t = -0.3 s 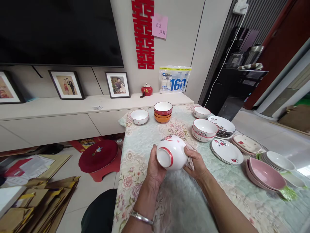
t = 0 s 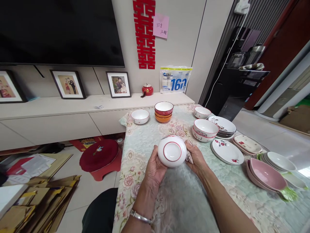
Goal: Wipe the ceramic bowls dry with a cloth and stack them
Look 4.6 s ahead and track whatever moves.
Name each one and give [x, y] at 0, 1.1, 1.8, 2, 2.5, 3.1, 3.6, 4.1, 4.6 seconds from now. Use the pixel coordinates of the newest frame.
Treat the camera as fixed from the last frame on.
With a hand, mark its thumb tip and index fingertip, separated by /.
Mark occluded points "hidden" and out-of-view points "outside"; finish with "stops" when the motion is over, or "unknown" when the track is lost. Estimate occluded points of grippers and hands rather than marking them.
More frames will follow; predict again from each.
white bowl with red rim and floral pattern: [172, 151] [178, 157] [173, 154] [178, 158] [179, 153] [180, 160] [179, 156] [184, 157] [173, 157]
pale pink cloth: [189, 156] [181, 147] [176, 149] [185, 146] [193, 148] [188, 148] [190, 144] [197, 141] [172, 151]
left hand: [158, 145]/[163, 142] [180, 154]/[177, 160] [178, 155]/[176, 157] [176, 155]/[173, 161] [167, 150]/[166, 156] [177, 155]/[173, 161] [173, 153]/[170, 161] [175, 154]/[176, 158] [175, 155]/[174, 154]
right hand: [184, 141]/[181, 142] [184, 146]/[179, 139] [179, 152]/[173, 144] [186, 145]/[181, 139] [190, 139]/[183, 136] [187, 148]/[182, 142] [189, 142]/[185, 135] [194, 140]/[190, 134] [177, 156]/[171, 146]

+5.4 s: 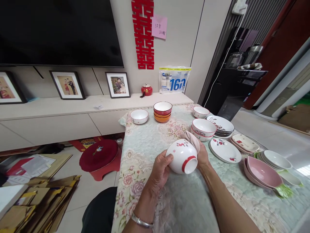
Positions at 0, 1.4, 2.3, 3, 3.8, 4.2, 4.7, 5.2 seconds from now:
white bowl with red rim and floral pattern: [182, 157] [171, 150] [175, 148] [176, 153] [168, 146] stops
pale pink cloth: [192, 140] [189, 155] [171, 164] [175, 154] [168, 157] [171, 154] [171, 155] [168, 154]
left hand: [172, 154]/[175, 155] [155, 147]/[159, 141] [165, 147]/[168, 142] [169, 148]/[170, 145] [161, 146]/[157, 142] [166, 147]/[160, 141] [166, 147]/[162, 141] [165, 146]/[164, 143]
right hand: [190, 141]/[185, 133] [187, 144]/[182, 144] [170, 161]/[176, 166] [181, 147]/[176, 142] [171, 167]/[161, 157] [168, 158]/[166, 157] [176, 160]/[172, 161] [178, 161]/[170, 161]

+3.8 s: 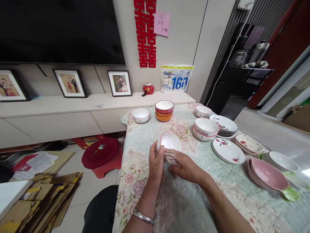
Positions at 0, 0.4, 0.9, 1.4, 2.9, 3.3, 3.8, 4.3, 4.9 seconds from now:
pale pink cloth: [170, 157] [173, 153] [173, 155] [170, 153] [176, 164] [177, 164] [174, 153] stops
left hand: [163, 145]/[159, 141] [168, 146]/[161, 140] [168, 146]/[164, 140] [166, 145]/[166, 142] unknown
right hand: [173, 166]/[162, 156] [170, 158]/[167, 156] [178, 160]/[173, 160] [179, 161]/[171, 160] [171, 158]/[168, 156] [173, 156]/[171, 157] [178, 157]/[172, 158] [178, 160]/[171, 159] [179, 161]/[172, 161]

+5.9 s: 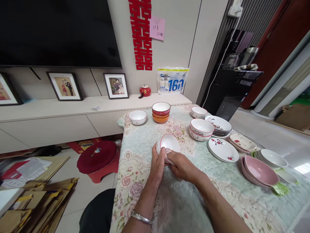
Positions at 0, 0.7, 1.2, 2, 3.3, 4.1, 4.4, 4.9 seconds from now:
white bowl with red rim and floral pattern: [168, 146] [168, 146] [168, 146] [168, 145] [174, 156] [173, 151] [174, 153] [169, 154]
pale pink cloth: [169, 155] [169, 156] [167, 156] [171, 159] [188, 154] [182, 161] [181, 151] [177, 163]
right hand: [171, 164]/[165, 164] [172, 161]/[169, 161] [169, 164]/[167, 164] [166, 162]/[165, 163] [186, 142]/[184, 138] [177, 149]/[176, 148] [184, 147]/[179, 144] [174, 148]/[173, 147]

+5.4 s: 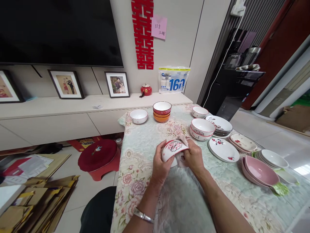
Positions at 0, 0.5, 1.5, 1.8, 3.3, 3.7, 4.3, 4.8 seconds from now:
white bowl with red rim and floral pattern: [173, 151] [170, 153] [171, 152] [172, 151] [173, 151] [173, 150] [171, 149] [169, 146]
pale pink cloth: [182, 153] [176, 162] [177, 163] [178, 162] [174, 149] [173, 147] [174, 155] [170, 155]
left hand: [174, 155]/[167, 141] [164, 149]/[159, 142] [163, 148]/[159, 142] [168, 150]/[163, 141] [165, 147]/[166, 143] [168, 148]/[166, 142] [172, 150]/[166, 143] [163, 148]/[158, 143]
right hand: [183, 147]/[179, 142] [176, 147]/[174, 147] [174, 149]/[173, 148] [178, 149]/[176, 147] [182, 151]/[174, 142] [172, 149]/[167, 142] [173, 152]/[167, 146] [168, 163]/[159, 156]

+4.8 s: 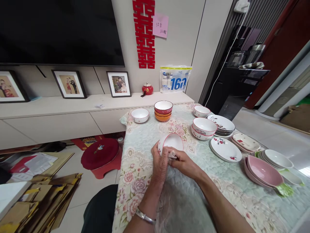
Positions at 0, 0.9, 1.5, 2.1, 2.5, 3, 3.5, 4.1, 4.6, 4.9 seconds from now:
pale pink cloth: [172, 154] [169, 157] [170, 156] [171, 155] [171, 156] [172, 156] [172, 152] [172, 151] [168, 157] [180, 145]
right hand: [170, 162]/[160, 154] [171, 160]/[161, 156] [171, 161]/[163, 156] [170, 160]/[164, 155] [170, 156]/[166, 153] [172, 159]/[169, 157] [176, 159]/[168, 159] [173, 160]/[168, 162] [171, 163]/[164, 164] [177, 157]/[168, 157]

